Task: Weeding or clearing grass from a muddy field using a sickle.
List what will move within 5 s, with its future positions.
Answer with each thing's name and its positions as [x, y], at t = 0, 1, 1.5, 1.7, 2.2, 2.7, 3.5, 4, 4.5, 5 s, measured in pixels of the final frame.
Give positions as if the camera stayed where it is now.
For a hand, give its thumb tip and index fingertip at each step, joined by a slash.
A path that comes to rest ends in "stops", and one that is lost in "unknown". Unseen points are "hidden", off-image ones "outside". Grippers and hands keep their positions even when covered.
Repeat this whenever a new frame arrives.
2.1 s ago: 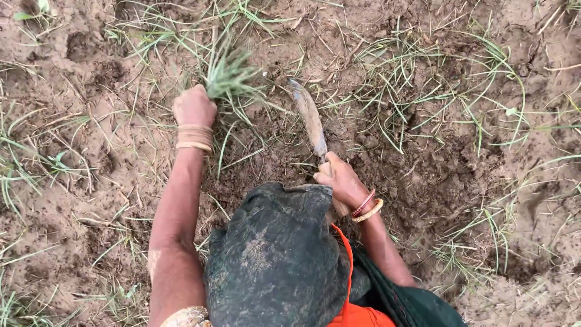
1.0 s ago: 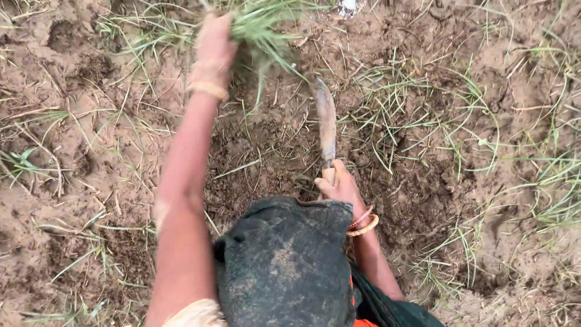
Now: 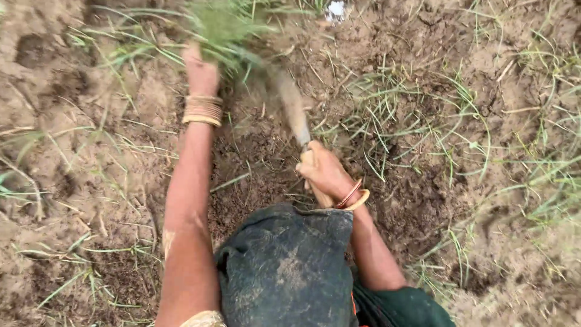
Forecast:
sickle with wooden handle: [300, 130] [317, 69] [317, 85] [320, 83] [292, 80] [285, 77] [331, 132] [288, 139] [250, 134] [357, 150]
bunch of green grass: [221, 35] [300, 60] [290, 8] [255, 17] [239, 4] [233, 2] [71, 53] [175, 27] [136, 53] [222, 144]
left hand: [227, 51]/[213, 38] [265, 53]/[274, 34] [259, 18]/[259, 10] [248, 35]/[251, 13] [252, 13]/outside [245, 16]/[234, 6] [113, 56]/[94, 55] [157, 55]/[151, 58] [162, 78]/[135, 74] [179, 142]/[178, 144]
right hand: [299, 167]/[304, 156] [315, 109]/[319, 101] [314, 117]/[320, 104] [315, 117]/[320, 110] [284, 116]/[293, 104] [283, 117]/[290, 103] [324, 172]/[328, 161] [291, 181]/[294, 168] [262, 168]/[266, 156] [350, 186]/[356, 175]

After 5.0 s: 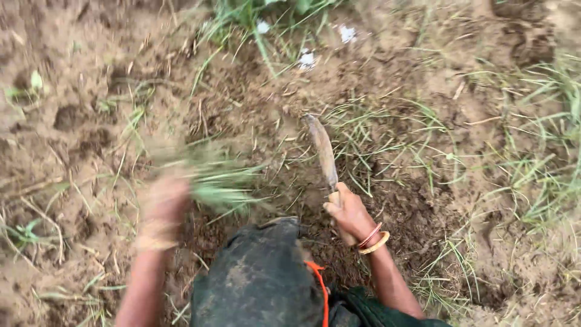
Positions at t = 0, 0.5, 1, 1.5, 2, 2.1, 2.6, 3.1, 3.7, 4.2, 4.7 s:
sickle with wooden handle: [330, 171] [374, 160] [578, 192] outside outside [561, 132] [453, 124] [474, 84] [334, 99] [326, 61] [305, 56]
left hand: [172, 181]/[172, 183] [61, 195]/[64, 188] [528, 57]/[555, 49] outside unknown
right hand: [327, 204]/[333, 194] [364, 195]/[373, 185] [527, 232]/[528, 215] outside [526, 199]/[531, 190] [498, 184]/[502, 172] [414, 160]/[421, 150] [404, 119]/[418, 113] [315, 134]/[324, 132] [312, 95]/[322, 98] [297, 77]/[303, 82]

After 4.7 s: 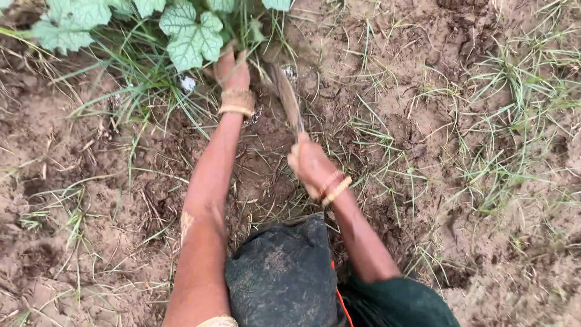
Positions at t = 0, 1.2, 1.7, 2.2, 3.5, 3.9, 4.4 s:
sickle with wooden handle: [293, 116] [290, 104] [283, 103] [305, 120] [278, 138] [293, 138] [280, 141]
bunch of long grass and weeds: [234, 44] [219, 51] [217, 50] [214, 85] [205, 74] [238, 116] [156, 103]
left hand: [243, 51]/[233, 42] [211, 49]/[206, 41] [210, 45]/[196, 40] [207, 85]/[198, 78] [205, 86]/[206, 83] [230, 121]/[237, 101] [153, 110]/[154, 105]
right hand: [291, 145]/[297, 145] [286, 141]/[293, 134] [277, 140]/[288, 136] [302, 157]/[306, 151] [284, 170]/[290, 166] [292, 173]/[298, 167] [279, 177]/[285, 167]

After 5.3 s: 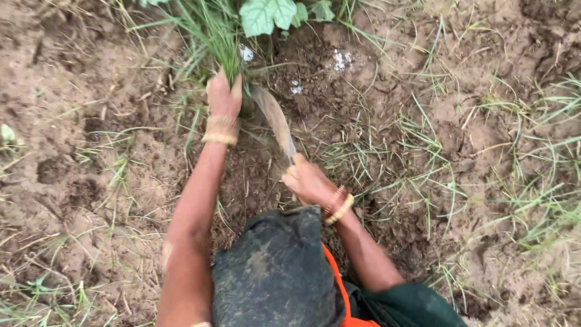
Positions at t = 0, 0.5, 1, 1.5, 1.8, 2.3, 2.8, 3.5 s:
sickle with wooden handle: [284, 138] [288, 90] [284, 90] [304, 105] [309, 106] [310, 107] [330, 106] [332, 104]
bunch of long grass and weeds: [225, 56] [217, 28] [226, 29] [206, 45] [233, 28] [237, 45] [252, 31] [252, 40]
left hand: [234, 75]/[222, 66] [233, 34]/[224, 31] [247, 24]/[242, 24] [219, 51]/[213, 51] [238, 31]/[244, 6] [235, 29]/[240, 18] [271, 26]/[270, 24] [250, 27]/[248, 30]
right hand: [284, 173]/[294, 167] [278, 114]/[288, 111] [280, 117]/[284, 109] [299, 136]/[305, 133] [303, 136]/[310, 134] [306, 136]/[312, 132] [321, 136]/[328, 136] [321, 132]/[329, 130]

